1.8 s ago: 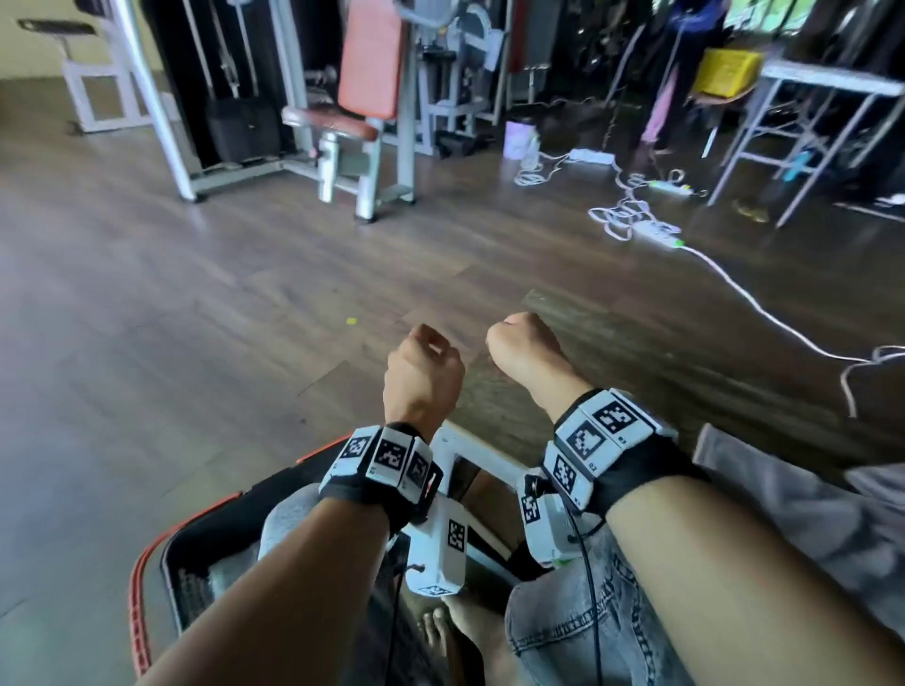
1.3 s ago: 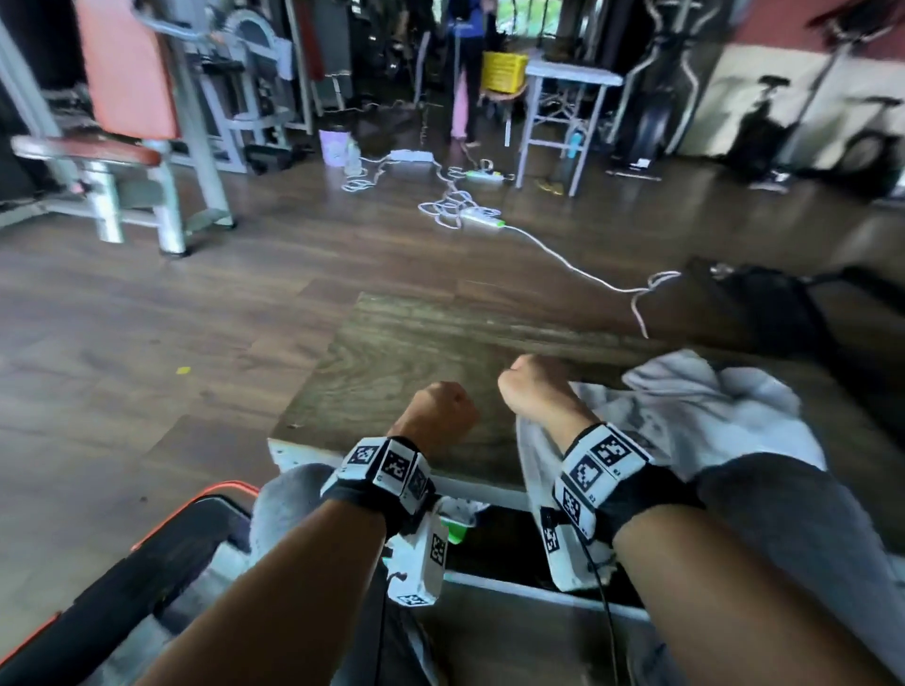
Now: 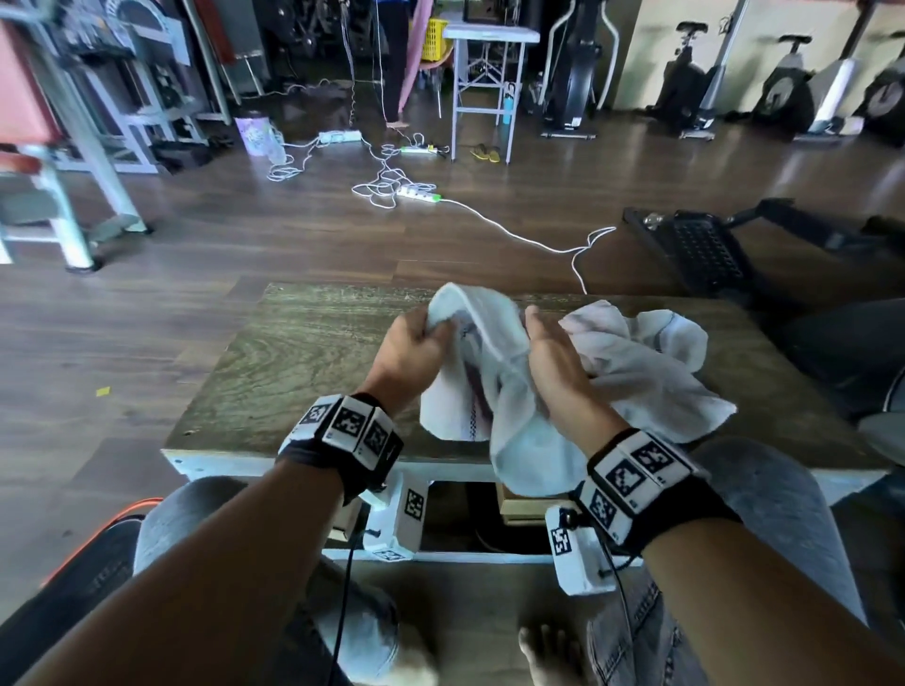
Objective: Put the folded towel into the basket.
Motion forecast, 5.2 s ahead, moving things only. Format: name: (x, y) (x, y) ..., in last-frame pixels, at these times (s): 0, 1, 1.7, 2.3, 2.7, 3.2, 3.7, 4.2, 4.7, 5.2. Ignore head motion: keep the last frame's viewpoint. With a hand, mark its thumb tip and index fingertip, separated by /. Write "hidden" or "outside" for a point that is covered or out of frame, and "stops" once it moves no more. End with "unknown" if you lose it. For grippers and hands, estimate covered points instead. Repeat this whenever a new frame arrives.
white towel with checkered stripe: (488, 375) (440, 320) (363, 358) (401, 378) (407, 393) (404, 388) (378, 382) (385, 377) (420, 390) (446, 422)
left hand: (457, 319)/(451, 337) (399, 297)/(398, 286) (424, 407)/(425, 394) (361, 368)/(354, 389) (401, 346)/(391, 365) (399, 324)/(401, 348) (318, 358)/(318, 377) (377, 418)/(383, 415) (426, 417)/(420, 423) (431, 425)/(436, 427)
right hand: (531, 307)/(517, 318) (467, 336)/(468, 269) (421, 447)/(427, 422) (495, 348)/(488, 350) (478, 357)/(476, 369) (450, 383)/(446, 387) (459, 355)/(474, 374) (409, 403)/(409, 416) (452, 385)/(451, 377) (462, 406)/(480, 420)

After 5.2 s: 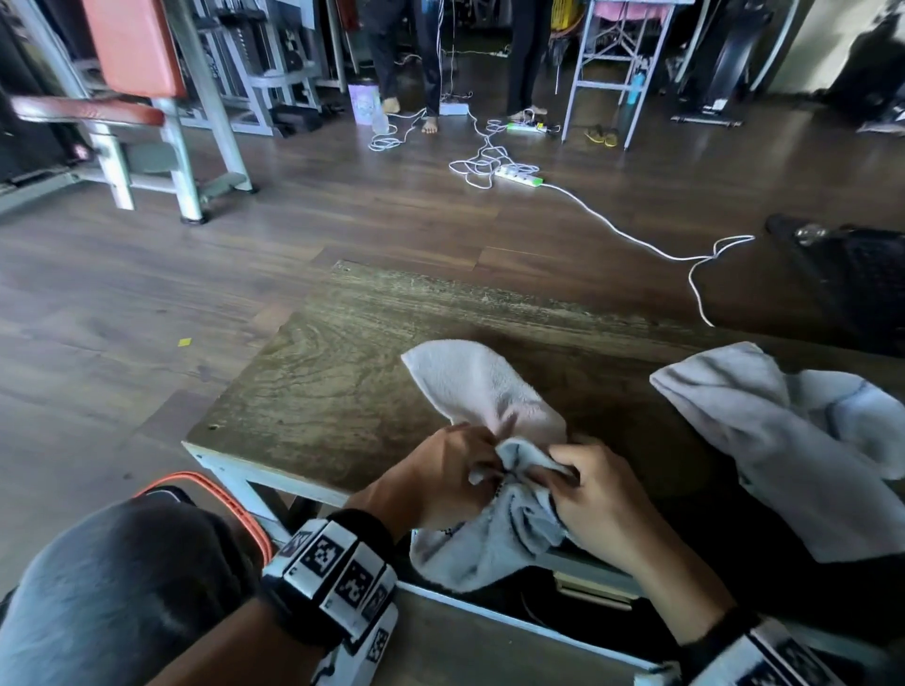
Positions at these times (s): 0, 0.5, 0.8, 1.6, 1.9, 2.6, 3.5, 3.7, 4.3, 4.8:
white towel with checkered stripe: (506, 460) (535, 429) (553, 322) (558, 178) (562, 209) (579, 211) (536, 373) (528, 444) (514, 498) (526, 426)
left hand: (485, 483)/(492, 487) (513, 437)/(526, 430) (530, 283)/(527, 293) (461, 74)/(462, 85) (483, 128)/(474, 140) (504, 127)/(493, 146) (392, 330)/(382, 337) (385, 414)/(378, 424) (377, 414)/(368, 427) (449, 293)/(447, 294)
right hand: (532, 469)/(554, 498) (565, 434)/(573, 462) (581, 287)/(617, 317) (698, 127)/(693, 153) (702, 166)/(694, 163) (714, 170)/(700, 164) (716, 405)/(708, 413) (730, 493)/(720, 505) (704, 477)/(688, 485) (661, 335)/(665, 355)

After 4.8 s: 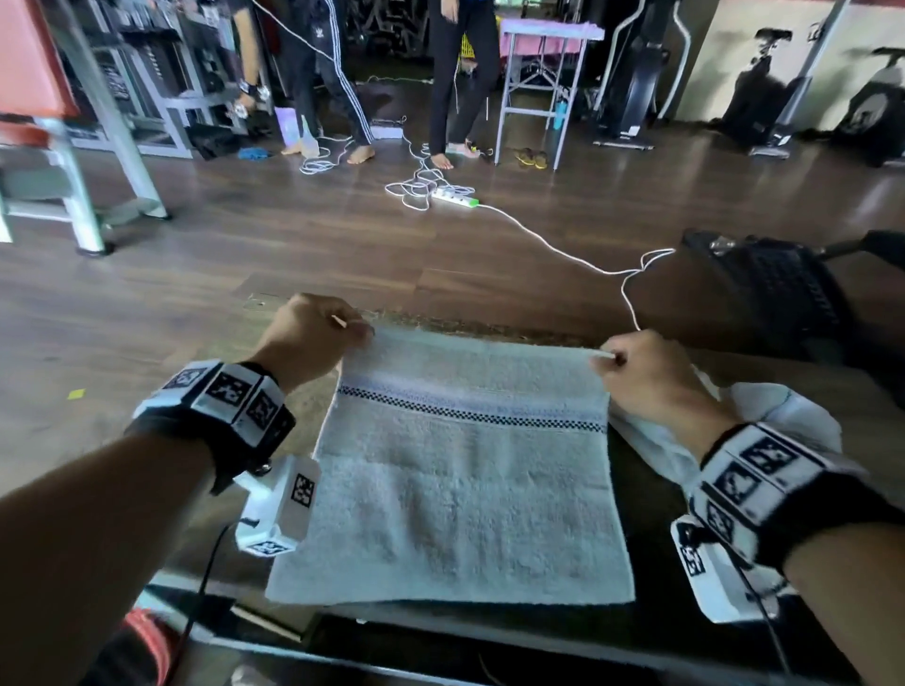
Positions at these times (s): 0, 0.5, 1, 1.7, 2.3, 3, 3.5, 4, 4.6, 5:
white towel with checkered stripe: (464, 474) (463, 485) (474, 504) (490, 503) (479, 501) (483, 500) (483, 494) stops
left hand: (369, 329)/(366, 330) (391, 391)/(396, 378) (491, 464)/(500, 423) (516, 430)/(513, 412) (508, 416)/(504, 411) (491, 400)/(506, 398) (499, 399)/(500, 395) (500, 406)/(512, 391) stops
right hand: (598, 361)/(603, 382) (561, 398)/(560, 397) (522, 466)/(518, 458) (531, 433)/(528, 406) (523, 414)/(515, 405) (527, 396)/(518, 399) (520, 399)/(511, 404) (519, 409)/(511, 420) stops

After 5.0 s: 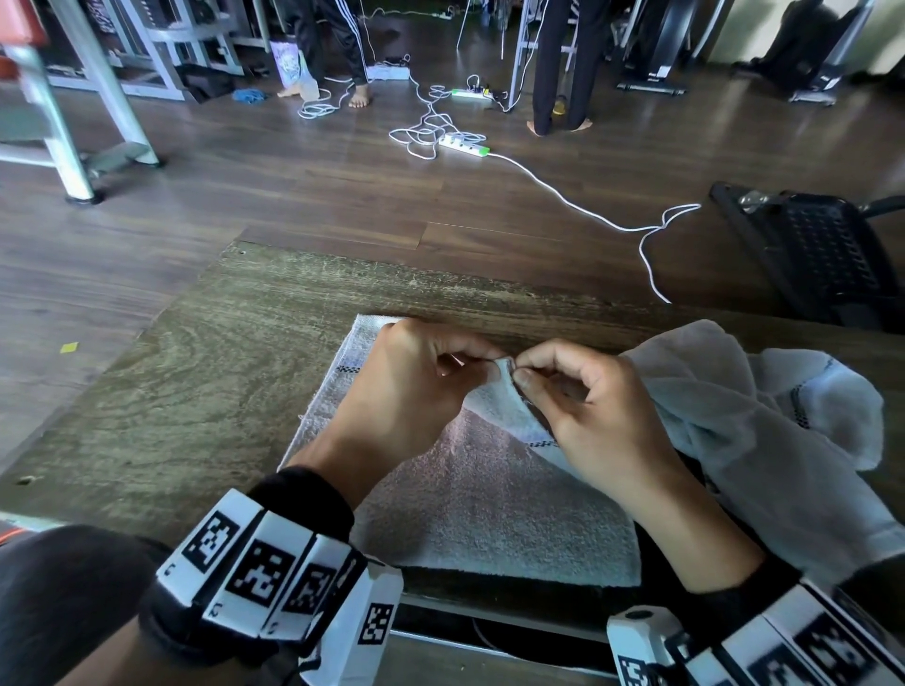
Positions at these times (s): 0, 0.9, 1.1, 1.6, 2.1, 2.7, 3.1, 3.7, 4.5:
white towel with checkered stripe: (474, 467) (472, 467) (471, 468) (497, 465) (513, 496) (510, 488) (495, 478) (481, 509) (448, 221)
left hand: (494, 368)/(506, 356) (500, 364)/(510, 361) (520, 365)/(523, 361) (476, 384)/(448, 370) (430, 476)/(436, 447) (343, 451)/(344, 432) (264, 389)/(284, 377) (238, 367)/(250, 359) (72, 73)/(70, 104)
right hand: (516, 375)/(510, 383) (506, 368)/(514, 382) (516, 367)/(530, 381) (623, 326)/(617, 335) (646, 349)/(646, 361) (721, 311)/(706, 323) (735, 317)/(715, 332) (752, 387)/(743, 400) (838, 158)/(822, 176)

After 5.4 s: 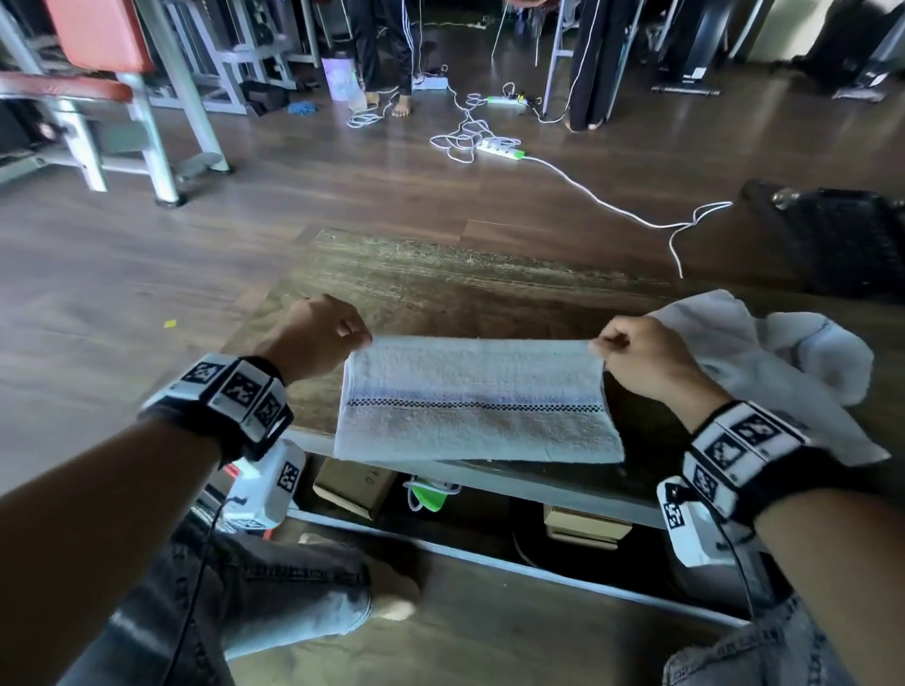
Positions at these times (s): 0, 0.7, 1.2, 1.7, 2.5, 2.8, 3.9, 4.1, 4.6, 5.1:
white towel with checkered stripe: (478, 400) (479, 402) (478, 368) (477, 374) (475, 388) (471, 403) (470, 404) (467, 404) (472, 376) (483, 405)
left hand: (368, 334)/(368, 338) (375, 332)/(374, 336) (355, 383)/(356, 379) (372, 376)/(339, 396) (390, 423)/(400, 418) (460, 384)/(465, 368) (429, 403)/(411, 353) (430, 403)/(408, 353) (447, 403)/(391, 372) (425, 434)/(371, 411)
right hand: (589, 341)/(599, 353) (588, 352)/(591, 355) (613, 406)/(610, 406) (606, 390)/(612, 406) (563, 412)/(572, 433) (475, 388)/(473, 371) (560, 394)/(571, 360) (559, 393)/(569, 363) (527, 427)/(517, 416) (521, 498)/(518, 411)

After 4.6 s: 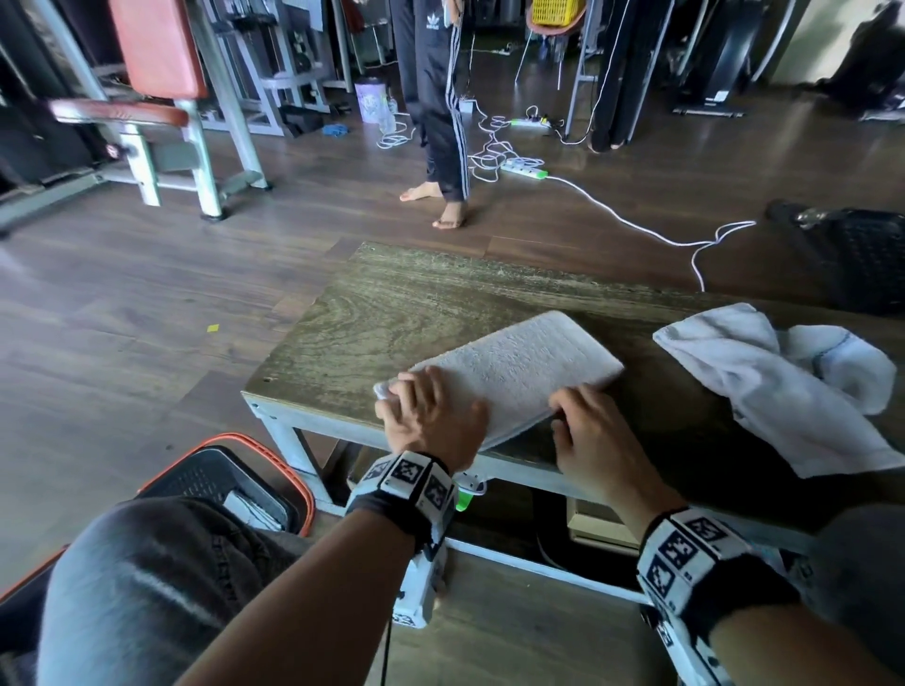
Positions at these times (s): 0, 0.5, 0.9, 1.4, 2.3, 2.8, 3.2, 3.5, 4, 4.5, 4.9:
white towel with checkered stripe: (506, 375) (518, 401) (520, 400) (531, 399) (528, 404) (492, 405) (476, 389) stops
left hand: (484, 398)/(432, 370) (464, 425)/(415, 403) (455, 421)/(437, 396) (453, 444)/(478, 411) (491, 365)/(468, 357) (469, 353)/(467, 337) (512, 446)/(498, 374) (497, 442)/(499, 388) (512, 438)/(509, 386) (517, 460)/(511, 391) (508, 420)/(508, 384)
right hand: (557, 423)/(548, 412) (551, 488)/(550, 407) (542, 480)/(532, 403) (566, 475)/(549, 431) (563, 379)/(566, 414) (546, 398)/(549, 413) (533, 433)/(530, 411) (531, 437)/(530, 419) (531, 436)/(528, 413) stops

